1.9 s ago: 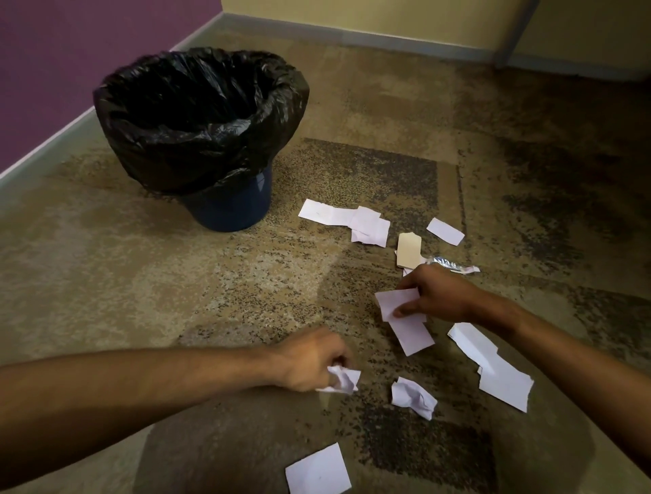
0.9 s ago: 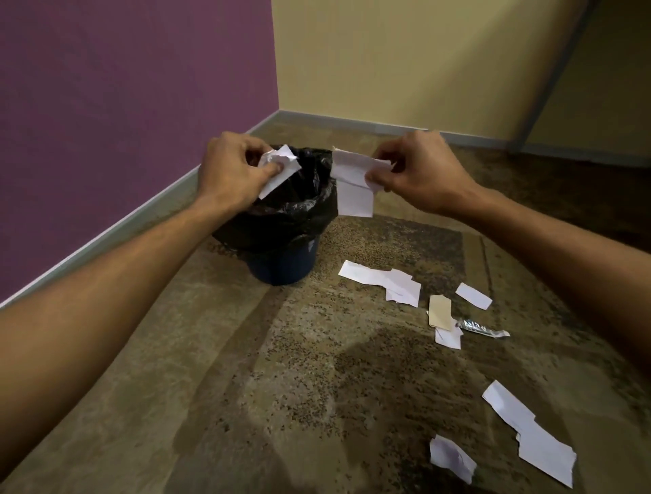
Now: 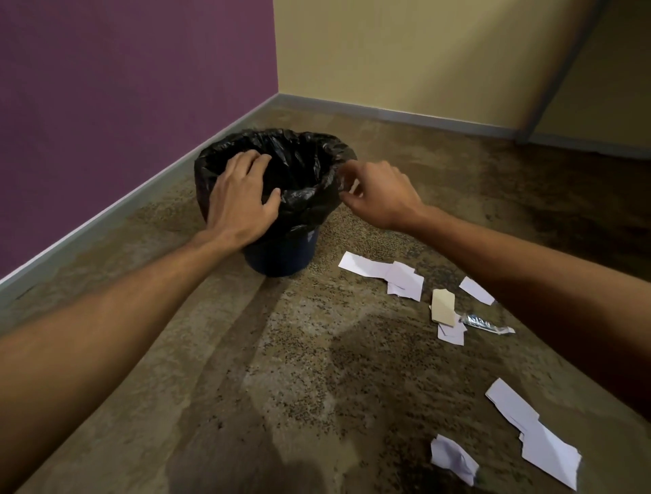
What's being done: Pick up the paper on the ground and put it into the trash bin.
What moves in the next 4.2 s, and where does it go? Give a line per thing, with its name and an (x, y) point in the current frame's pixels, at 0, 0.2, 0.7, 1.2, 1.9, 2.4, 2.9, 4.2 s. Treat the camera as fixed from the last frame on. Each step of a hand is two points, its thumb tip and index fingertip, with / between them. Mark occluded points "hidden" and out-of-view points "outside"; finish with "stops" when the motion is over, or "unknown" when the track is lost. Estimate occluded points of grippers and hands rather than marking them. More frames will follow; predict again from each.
white paper scraps: (405, 281) (405, 281) (405, 281) (405, 281) (411, 284) (418, 273) (406, 242) hidden
tan card with white paper scraps: (446, 314) (446, 314) (446, 314) (446, 314) (445, 308) (446, 285) (447, 259) hidden
left hand: (278, 187)/(264, 154) (305, 207)/(303, 178) (366, 267)/(363, 249) (402, 299)/(401, 270) (405, 295)/(413, 276) (405, 275)/(409, 270) (391, 235)/(393, 229) (260, 159)/(244, 139)
right hand: (342, 192)/(336, 175) (375, 218)/(372, 205) (434, 282)/(436, 276) (440, 347)/(436, 301) (441, 329)/(431, 301) (458, 301)/(446, 287) (450, 261)/(449, 251) (311, 168)/(316, 150)

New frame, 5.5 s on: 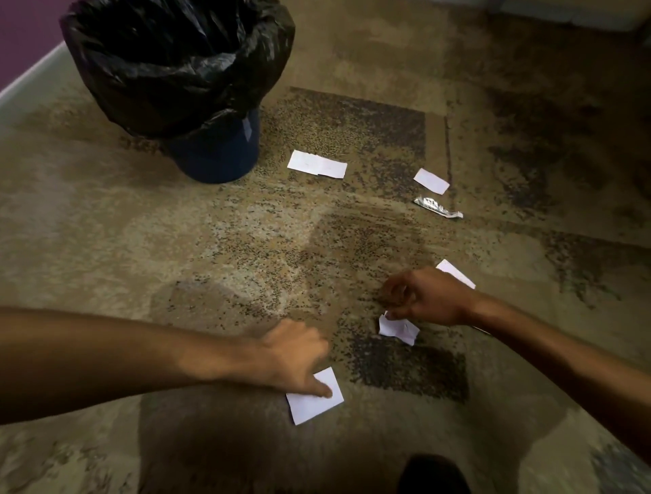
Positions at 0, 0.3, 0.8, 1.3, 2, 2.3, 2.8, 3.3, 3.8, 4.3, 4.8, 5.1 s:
square white paper: (314, 398) (322, 397) (325, 344) (284, 196) outside (172, 26) hidden hidden hidden hidden hidden hidden
crumpled white paper: (399, 328) (395, 328) (380, 294) (346, 195) outside (219, 20) hidden hidden hidden hidden hidden hidden
white paper strip: (317, 164) (317, 164) (317, 164) (317, 164) (317, 164) (317, 164) (317, 164) (317, 164) (317, 164) (328, 165) stops
silver foil wrapper: (437, 208) (437, 208) (437, 208) (437, 208) (437, 208) (437, 208) (437, 208) (437, 208) (427, 202) (430, 178) (432, 190) (425, 182)
left hand: (333, 386)/(312, 352) (332, 408)/(329, 359) (336, 352)/(332, 342) (291, 175)/(291, 189) outside outside (248, 46)/(226, 12) (327, 159)/(323, 133) (332, 180)/(319, 148) (336, 177)/(322, 152) (329, 174)/(325, 160) (319, 170)/(322, 157)
right hand: (386, 315)/(383, 297) (389, 333)/(394, 318) (372, 294)/(378, 284) (343, 192)/(350, 186) outside outside (304, 75)/(304, 73) (389, 166)/(392, 161) (423, 204)/(424, 199) (427, 181)/(431, 174) (423, 188)/(434, 190) (423, 183)/(436, 192)

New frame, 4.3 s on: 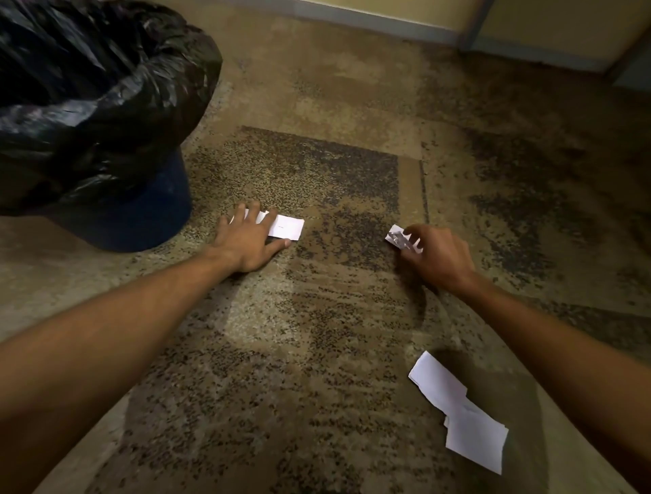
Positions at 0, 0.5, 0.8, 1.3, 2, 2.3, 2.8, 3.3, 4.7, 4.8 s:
white paper strip: (278, 225) (283, 227) (279, 225) (284, 203) outside outside hidden hidden hidden hidden
silver foil wrapper: (404, 241) (407, 253) (397, 245) (368, 216) (162, 20) outside hidden hidden hidden hidden
small white paper slip: (399, 234) (403, 239) (403, 238) (373, 212) (200, 20) outside hidden hidden hidden hidden
rectangular white paper: (437, 382) (437, 382) (437, 382) (437, 382) (437, 382) (437, 382) (437, 382) (437, 382) (452, 389) (455, 396)
left hand: (289, 239)/(272, 207) (279, 236)/(275, 218) (265, 232)/(271, 215) (258, 209)/(260, 202) outside/(55, 10) outside outside (204, 155)/(194, 144) (439, 393)/(451, 350) (441, 394)/(451, 366)
right hand: (400, 245)/(405, 234) (396, 249)/(409, 252) (395, 245)/(412, 258) (369, 221)/(388, 236) (201, 50)/(205, 57) outside outside (222, 145)/(241, 126) (469, 459)/(480, 419) (473, 453)/(483, 424)

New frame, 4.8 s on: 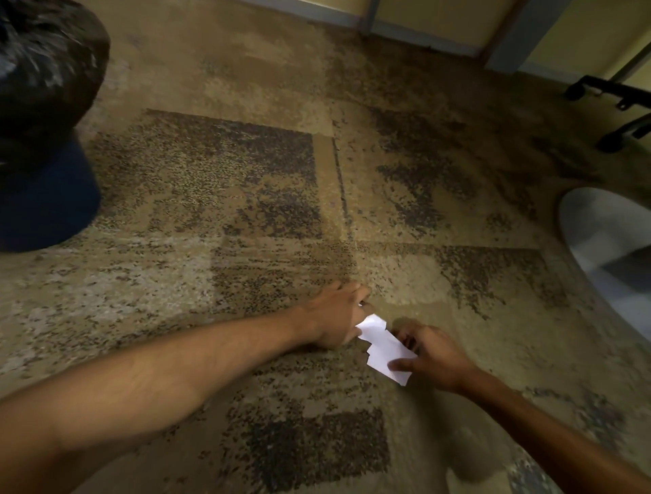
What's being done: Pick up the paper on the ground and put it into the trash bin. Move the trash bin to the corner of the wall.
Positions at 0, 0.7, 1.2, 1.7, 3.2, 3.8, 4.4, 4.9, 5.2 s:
blue trash bin with black liner: (45, 122) (45, 122) (45, 122) (45, 122) outside outside hidden hidden hidden
rectangular white paper: (371, 326) (309, 261) (211, 216) outside hidden hidden hidden hidden hidden
small stack of white papers: (391, 356) (355, 294) (278, 239) (60, 67) hidden hidden hidden hidden hidden
left hand: (361, 328)/(369, 306) (311, 280)/(310, 263) (226, 232)/(220, 227) outside outside unknown
right hand: (388, 366)/(395, 344) (358, 291)/(365, 298) (286, 238)/(294, 240) (129, 96)/(140, 97) (16, 58)/(26, 57) outside unknown

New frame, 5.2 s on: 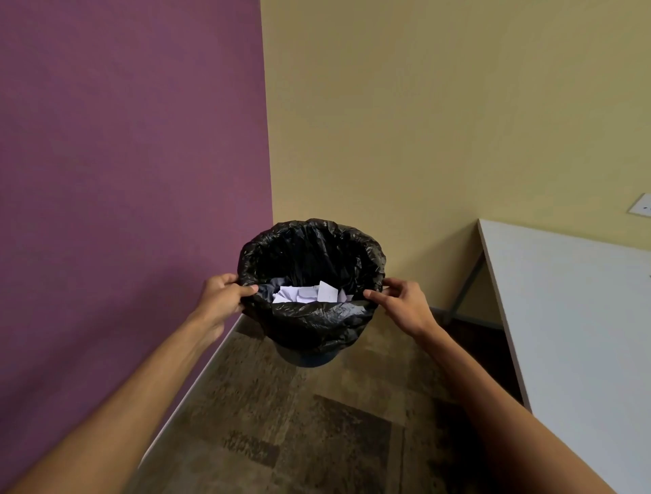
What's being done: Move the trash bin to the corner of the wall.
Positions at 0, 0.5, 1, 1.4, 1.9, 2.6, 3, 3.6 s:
blue trash bin with black liner: (311, 291) (293, 247) (301, 209) (301, 199) (293, 196) (290, 234) (287, 252) (285, 267)
left hand: (256, 288)/(254, 280) (252, 249)/(249, 240) (267, 218)/(265, 210) (273, 205)/(272, 199) (267, 202)/(266, 197) (270, 242)/(268, 241) (269, 261)/(267, 260) (268, 276)/(266, 274)
right hand: (365, 290)/(375, 292) (337, 248)/(344, 254) (336, 204)/(331, 208) (332, 199)/(330, 203) (320, 198)/(318, 198) (313, 231)/(312, 232) (309, 248)/(308, 249) (306, 264)/(304, 264)

